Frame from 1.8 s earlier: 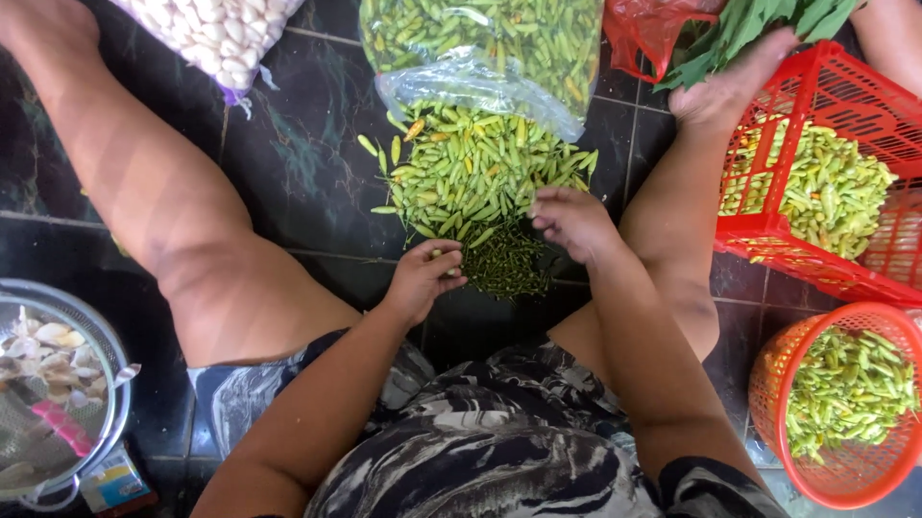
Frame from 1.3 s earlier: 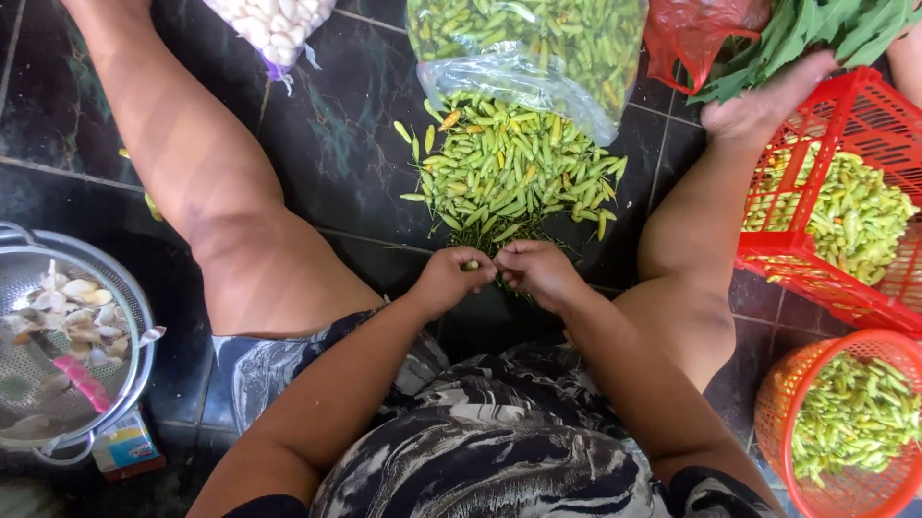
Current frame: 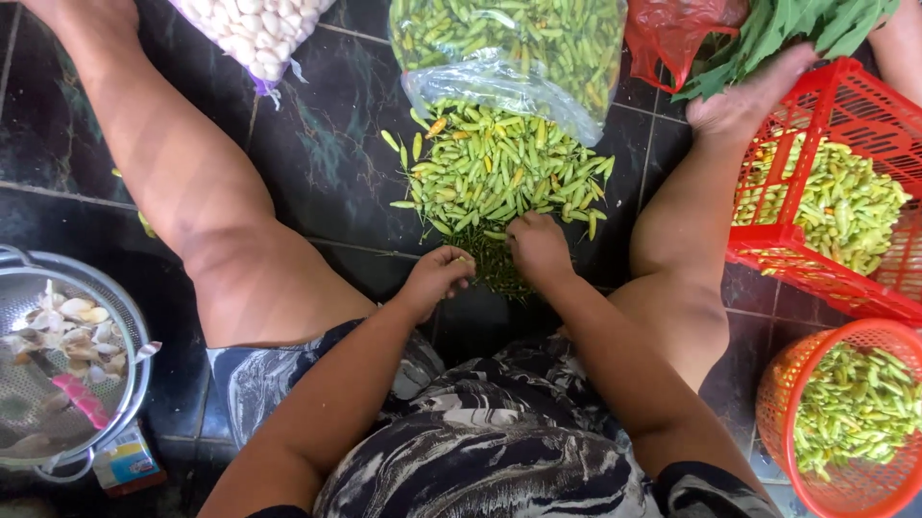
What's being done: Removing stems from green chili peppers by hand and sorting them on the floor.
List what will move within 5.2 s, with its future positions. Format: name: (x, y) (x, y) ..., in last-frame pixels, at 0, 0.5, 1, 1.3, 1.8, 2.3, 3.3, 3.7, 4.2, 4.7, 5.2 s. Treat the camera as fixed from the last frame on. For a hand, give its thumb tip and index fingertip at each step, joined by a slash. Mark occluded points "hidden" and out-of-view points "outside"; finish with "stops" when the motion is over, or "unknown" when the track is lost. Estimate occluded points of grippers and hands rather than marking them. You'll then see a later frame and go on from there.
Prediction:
handful of green chili peppers: (460, 273) (458, 264) (435, 260) (462, 267) (446, 273) (466, 262) (453, 266) (435, 266) (456, 261) (458, 270) (437, 265)
left hand: (469, 266)/(473, 263) (476, 257)/(470, 262) (453, 260)/(444, 251) (471, 268)/(472, 256) (454, 248)/(458, 248) (486, 267)/(483, 266) (466, 249)/(466, 249) (441, 242)/(443, 237) (473, 267)/(468, 260) (463, 255)/(466, 256) (448, 237)/(444, 238)
right hand: (509, 238)/(510, 231) (478, 258)/(478, 261) (459, 236)/(460, 239) (479, 251)/(477, 255) (481, 191)/(491, 191) (488, 243)/(493, 252) (480, 236)/(478, 239) (456, 218)/(465, 215) (472, 269)/(471, 260) (482, 233)/(480, 234) (463, 235)/(460, 231)

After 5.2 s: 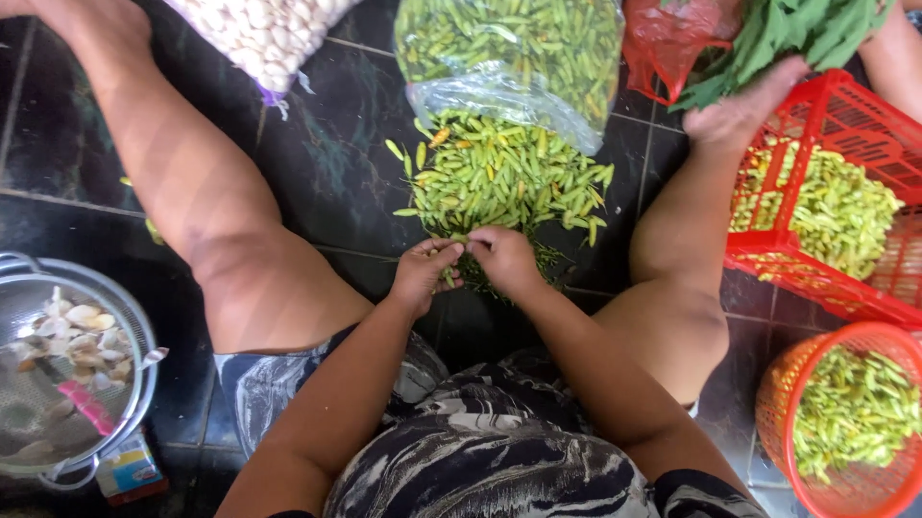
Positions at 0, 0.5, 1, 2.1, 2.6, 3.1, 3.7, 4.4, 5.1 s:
handful of green chili peppers: (447, 273) (449, 275) (452, 281) (455, 275) (461, 272) (404, 251) (465, 279) (578, 321) hidden
left hand: (458, 247)/(454, 247) (457, 240)/(458, 251) (467, 258)/(464, 259) (463, 249)/(462, 251) (467, 251)/(465, 254) (401, 231)/(408, 213) (478, 285)/(475, 276) (638, 326)/(640, 298) (512, 279)/(514, 263)
right hand: (473, 244)/(470, 241) (489, 264)/(488, 257) (479, 259)/(476, 256) (469, 260)/(471, 252) (475, 258)/(473, 262) (435, 233)/(444, 235) (492, 262)/(485, 265) (587, 267)/(581, 270) outside/(915, 175)

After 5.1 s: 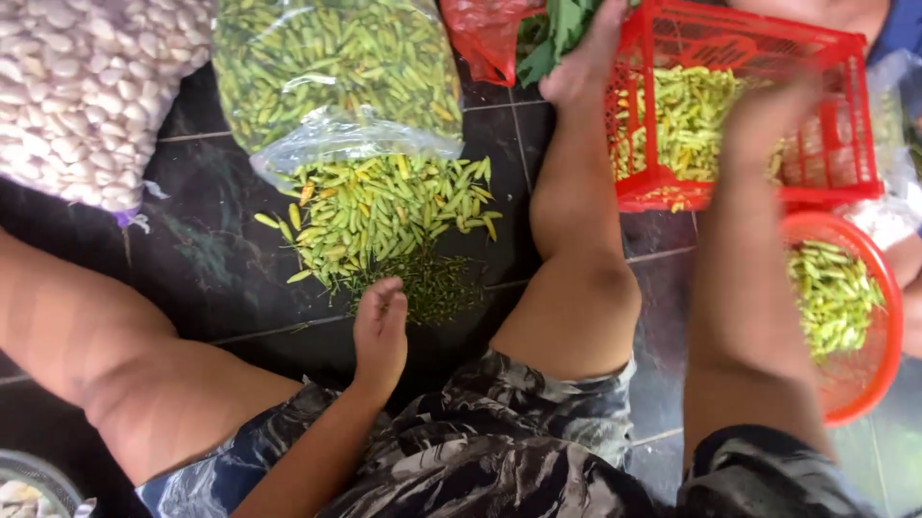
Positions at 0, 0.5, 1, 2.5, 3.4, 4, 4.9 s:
small heap of green chili peppers: (467, 199) (454, 233) (411, 262) stops
left hand: (401, 298)/(401, 281) (395, 314)/(397, 303) (377, 277)/(408, 275) (413, 322)/(415, 318) (408, 332)/(414, 340) (397, 328)/(404, 330) (418, 325)/(417, 321)
right hand: (752, 61)/(743, 64) (454, 219)/(467, 202) (409, 282)/(404, 277) (403, 310)/(403, 299) (391, 327)/(393, 331) (398, 312)/(410, 321) (414, 298)/(421, 303)

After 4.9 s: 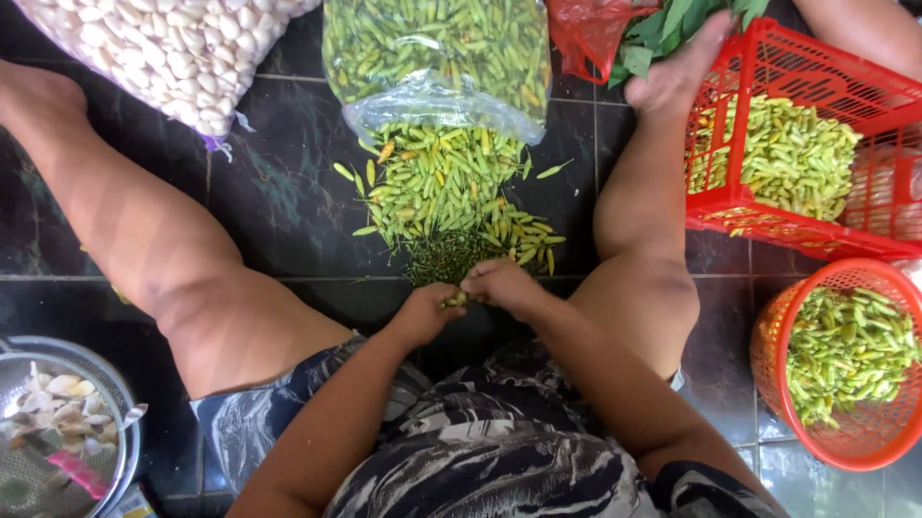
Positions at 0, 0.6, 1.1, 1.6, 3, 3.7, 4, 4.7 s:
handful of green chili peppers: (455, 299) (452, 301) (449, 303) (450, 283) (442, 294) (429, 302) (432, 304) (452, 310)
left hand: (463, 310)/(463, 307) (444, 277)/(444, 284) (452, 289)/(459, 286) (461, 285)/(454, 276) (450, 286)/(455, 271) (437, 273)/(438, 275) (445, 276)/(445, 271) (461, 301)/(461, 308)
right hand: (465, 283)/(470, 289) (477, 238)/(477, 238) (485, 246)/(479, 241) (464, 264)/(467, 269) (516, 232)/(520, 235) (494, 228)/(492, 223) (495, 225)/(489, 218) (465, 275)/(469, 280)

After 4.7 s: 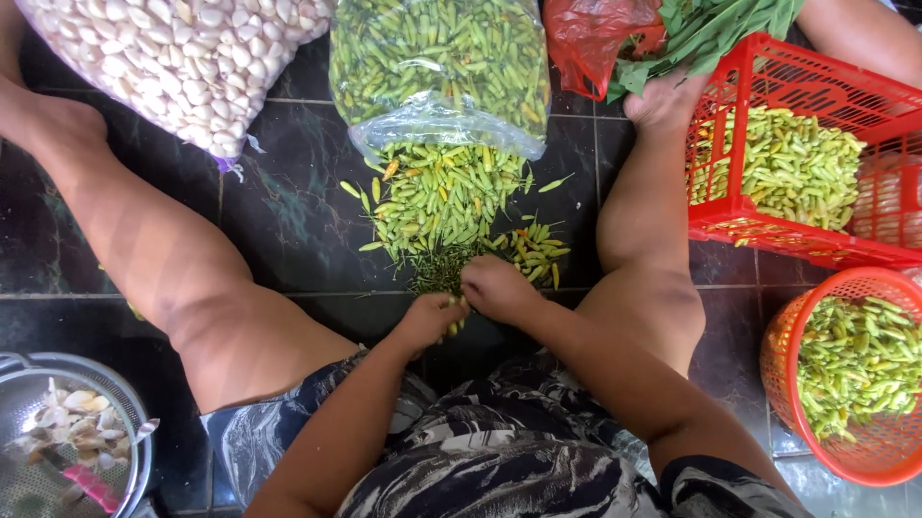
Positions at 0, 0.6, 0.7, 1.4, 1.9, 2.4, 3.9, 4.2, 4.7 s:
handful of green chili peppers: (454, 317) (434, 304) (431, 301) (437, 300) (433, 294) (440, 298) (451, 297) (449, 300) (456, 308)
left hand: (462, 307)/(462, 314) (432, 278)/(440, 280) (427, 272)/(438, 275) (443, 274)/(444, 273) (432, 268)/(436, 273) (449, 281)/(450, 279) (472, 309)/(465, 302) (467, 321)/(458, 316) (469, 316)/(467, 310)
right hand: (465, 282)/(470, 286) (496, 222)/(497, 214) (498, 224)/(498, 216) (492, 247)/(496, 250) (465, 280)/(464, 285) (491, 251)/(495, 239) (474, 277)/(475, 283) (459, 296)/(464, 308) (474, 276)/(490, 289)

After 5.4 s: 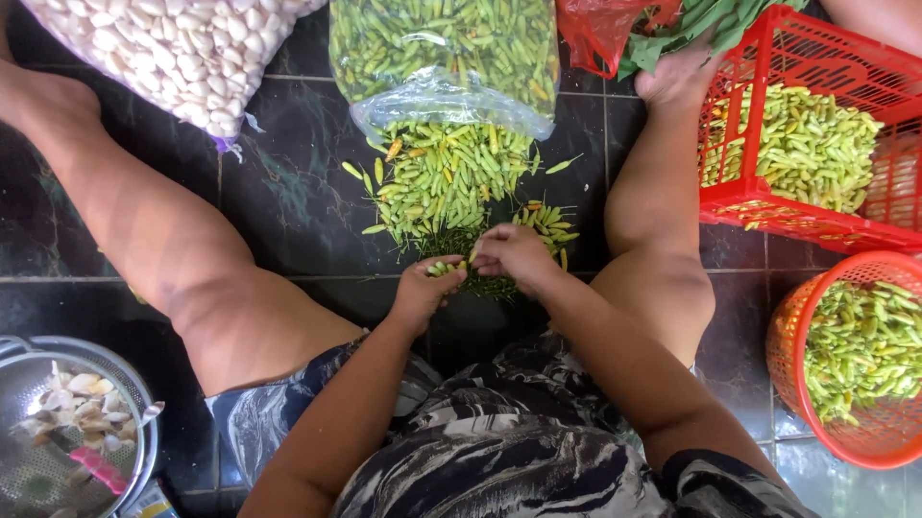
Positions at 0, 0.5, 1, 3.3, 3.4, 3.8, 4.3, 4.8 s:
handful of green chili peppers: (445, 268) (453, 291) (509, 295) hidden hidden hidden hidden hidden
green chili pepper: hidden hidden hidden (440, 287) (442, 291) (443, 283) (443, 272) (444, 262)
left hand: (464, 275)/(456, 262) (468, 277)/(466, 275) (529, 284)/(536, 280) (445, 268)/(455, 257) (447, 267)/(456, 262) (472, 273)/(464, 262) (461, 261)/(465, 258) (464, 264)/(461, 255)
right hand: (478, 242)/(482, 241) (461, 256)/(465, 261) (504, 232)/(492, 252) (684, 51)/outside (716, 26)/outside (467, 254)/(467, 256) (480, 246)/(476, 253) (475, 249)/(472, 258)

